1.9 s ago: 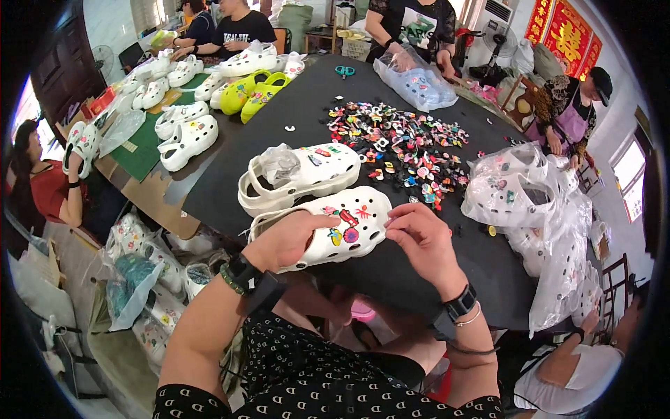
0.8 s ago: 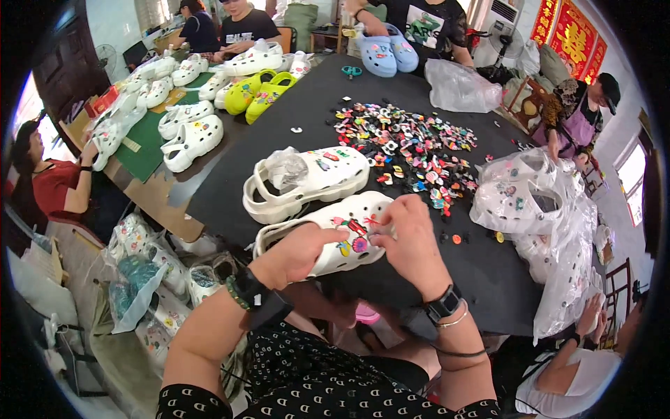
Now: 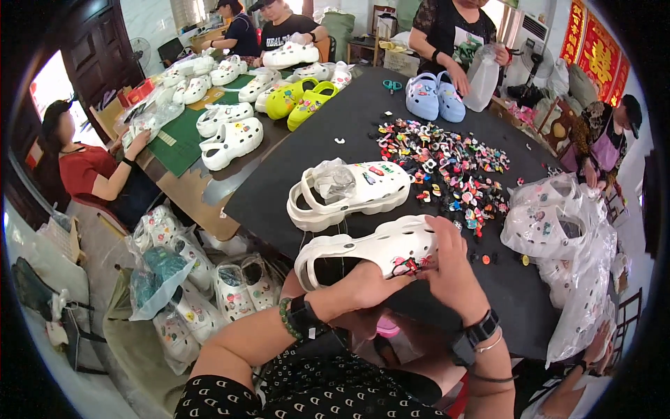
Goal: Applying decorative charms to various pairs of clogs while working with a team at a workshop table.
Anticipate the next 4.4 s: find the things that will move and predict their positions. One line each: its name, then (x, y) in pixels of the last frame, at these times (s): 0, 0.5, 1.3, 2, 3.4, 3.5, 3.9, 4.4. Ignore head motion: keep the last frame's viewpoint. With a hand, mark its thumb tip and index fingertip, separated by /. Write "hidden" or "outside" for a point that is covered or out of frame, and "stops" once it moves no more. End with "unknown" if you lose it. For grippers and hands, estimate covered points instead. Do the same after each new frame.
white clog with colorful charms: (377, 249) (377, 246) (384, 243) (387, 239) (299, 173) (275, 135) (186, 151) (186, 151)
white clog stuffed with plastic: (351, 192) (351, 192) (351, 192) (351, 192) (278, 125) (247, 99) (189, 135) (189, 135)
left hand: (410, 275)/(412, 250) (403, 268)/(403, 252) (401, 269)/(401, 247) (399, 245)/(399, 235) (236, 157)/(233, 153) (213, 135)/(213, 130) (226, 140)/(215, 139) (223, 206)/(219, 198)
right hand: (426, 272)/(430, 222) (419, 264)/(429, 217) (418, 262)/(437, 213) (420, 257)/(429, 254) (460, 277)/(461, 273) (460, 277)/(461, 273) (462, 280)/(464, 276) (466, 272)/(466, 267)

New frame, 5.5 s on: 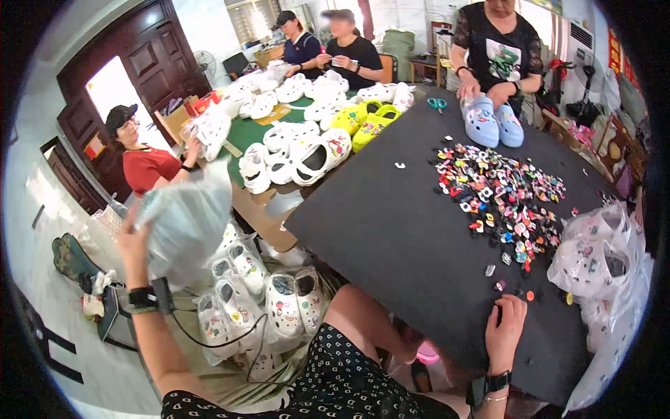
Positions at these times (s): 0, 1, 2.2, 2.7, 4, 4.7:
teal clog with green charm: (180, 241) (394, 323) (452, 241) (440, 233) (443, 232) (426, 227)
teal clog with number 5 charm: (191, 209) (405, 265) (418, 281) (405, 276) (412, 272) (400, 263)
clear plastic bag: (184, 225) (404, 287) (430, 273) (413, 267) (420, 261) (417, 255)
left hand: (149, 222)/(140, 205) (329, 283)/(327, 256) (364, 232)/(355, 223) (399, 368)/(390, 380) (419, 367)/(409, 355) (435, 290)/(436, 284)
right hand: (498, 311)/(501, 305) (495, 312)/(496, 308) (464, 329)/(457, 337) (416, 372)/(413, 374) (504, 278)/(505, 283) (479, 309)/(472, 303)

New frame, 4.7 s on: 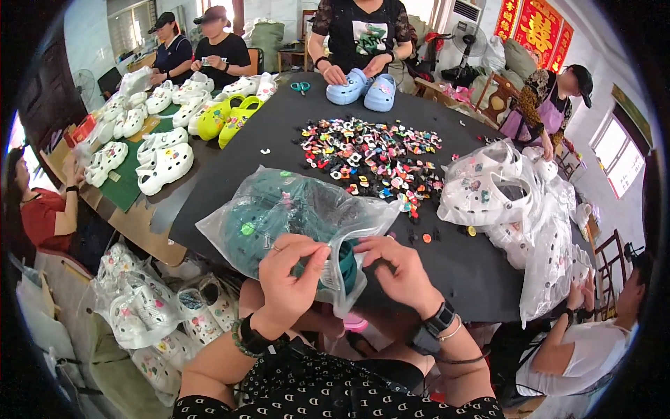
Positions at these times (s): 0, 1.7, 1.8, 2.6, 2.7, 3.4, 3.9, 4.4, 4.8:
teal clog with green charm: (298, 199) (328, 301) (330, 296) (269, 203) (269, 203) (269, 203) (269, 203) (269, 203) (256, 219)
teal clog with number 5 charm: (281, 239) (322, 230) (326, 224) (341, 196) stops
clear plastic bag: (298, 228) (170, 262) (161, 260) (189, 313) (178, 307) (287, 252) (251, 247) (299, 268) (305, 234)
left hand: (324, 256)/(322, 249) (78, 249)/(84, 247) (71, 256)/(77, 252) (73, 295)/(71, 284) (87, 285)/(92, 283) (272, 298)/(281, 264) (240, 270)/(235, 247) (310, 293)/(284, 240) (297, 274)/(281, 245)
right hand: (378, 262)/(368, 258) (363, 274)/(366, 253) (364, 272)/(369, 251) (294, 324)/(295, 219) (276, 374)/(263, 263) (306, 293)/(305, 246) (313, 306)/(313, 266) (319, 295)/(314, 260) (328, 246)/(327, 231)

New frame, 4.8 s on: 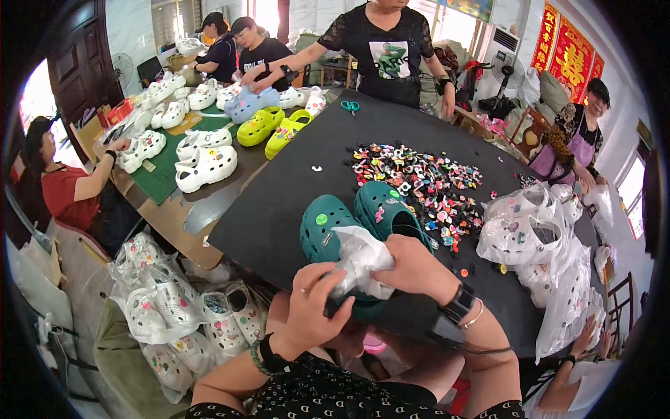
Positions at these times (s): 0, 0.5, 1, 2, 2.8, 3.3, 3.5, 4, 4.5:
teal clog with green charm: (335, 246) (334, 240) (335, 241) (334, 216) (315, 214) (312, 213) (314, 208) (318, 207) (320, 208)
teal clog with number 5 charm: (389, 217) (389, 217) (389, 217) (366, 253) (350, 263) stops
clear plastic bag: (359, 260) (352, 242) (342, 241) (331, 217) (292, 196) (287, 191) (292, 185) (302, 187) (311, 199)
small dark shoe charm: hidden hidden hidden hidden hidden hidden hidden (450, 247) (369, 189)
left hand: (348, 297)/(340, 269) (373, 305)/(366, 271) (376, 317)/(372, 285) (273, 273)/(286, 259) (292, 194)/(280, 199) (308, 188)/(282, 203) (309, 189)/(294, 199) (321, 192)/(308, 195) (326, 206)/(320, 202)
right hand: (378, 273)/(378, 258) (365, 248)/(350, 216) (352, 236)/(348, 223) (341, 318)/(358, 294) (387, 311)/(392, 301) (460, 265)/(466, 260) (448, 273)/(456, 263) (448, 255)/(454, 244) (371, 196)/(371, 186)

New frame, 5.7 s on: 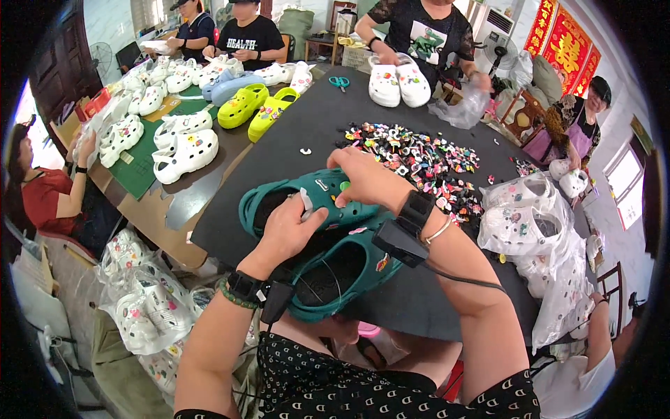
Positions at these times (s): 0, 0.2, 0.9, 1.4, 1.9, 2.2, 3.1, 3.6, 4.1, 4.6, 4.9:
teal clog with number 5 charm: (343, 270) (343, 270) (343, 270) (343, 270) (369, 259) (361, 261) (360, 271) (364, 276) (370, 278) (373, 283) (373, 283)
clear plastic bag: (306, 201) (306, 202) (296, 189) (286, 166) (296, 205) stops
round yellow-orange charm: hidden hidden hidden hidden (463, 248) (472, 239) (440, 265) (434, 274) (451, 295) (450, 298) (440, 298)
left hand: (324, 212)/(315, 203) (322, 213)/(315, 201) (315, 198)/(308, 194) (303, 169)/(288, 185) (353, 265)/(337, 262) (370, 230)/(374, 243) (384, 285)/(384, 276) (389, 298)/(384, 294) (385, 299)/(387, 285) (388, 298)/(386, 287) (387, 297)/(380, 291)
right hand: (341, 203)/(332, 168) (338, 206)/(324, 162) (430, 210)/(433, 201) (455, 254)/(464, 247) (446, 248)/(455, 242) (446, 229)/(449, 226) (402, 248)/(399, 233) (400, 262)/(390, 226) (411, 268)/(409, 237) (410, 269)/(405, 243) (404, 267)/(403, 240)

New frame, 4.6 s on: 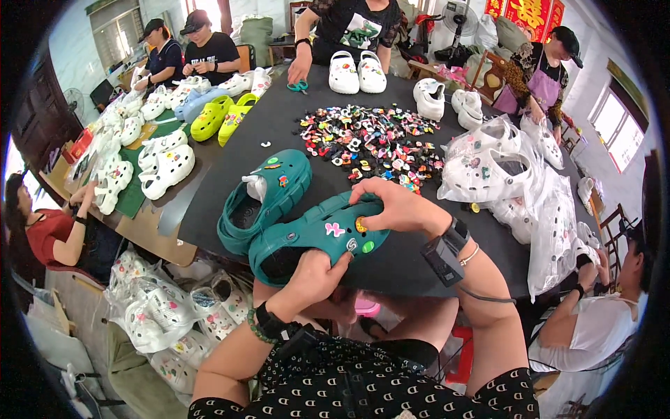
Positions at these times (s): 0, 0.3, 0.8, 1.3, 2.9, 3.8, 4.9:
teal clog with green charm: (266, 197) (266, 197) (266, 197) (266, 197) (150, 144) (217, 134) (217, 134)
teal clog with number 5 charm: (319, 237) (319, 237) (320, 239) (321, 238) (166, 153) (237, 128) (237, 128)
clear plastic bag: (255, 188) (255, 188) (255, 188) (255, 188) (131, 160) hidden hidden
pair of white clogs with balloon and flower charms: hidden hidden hidden hidden (498, 199) (471, 252) (477, 245)
left hand: (349, 257)/(348, 248) (349, 256)/(343, 252) (346, 243)/(337, 239) (341, 223)/(331, 221) (147, 167)/(137, 171) (443, 230)/(452, 200) (478, 234)/(469, 220)
right hand: (363, 225)/(355, 203) (360, 225)/(354, 201) (379, 221)/(383, 204) (428, 251)/(432, 245) (442, 257)/(440, 250) (451, 274)/(434, 260) (432, 265)/(421, 245)

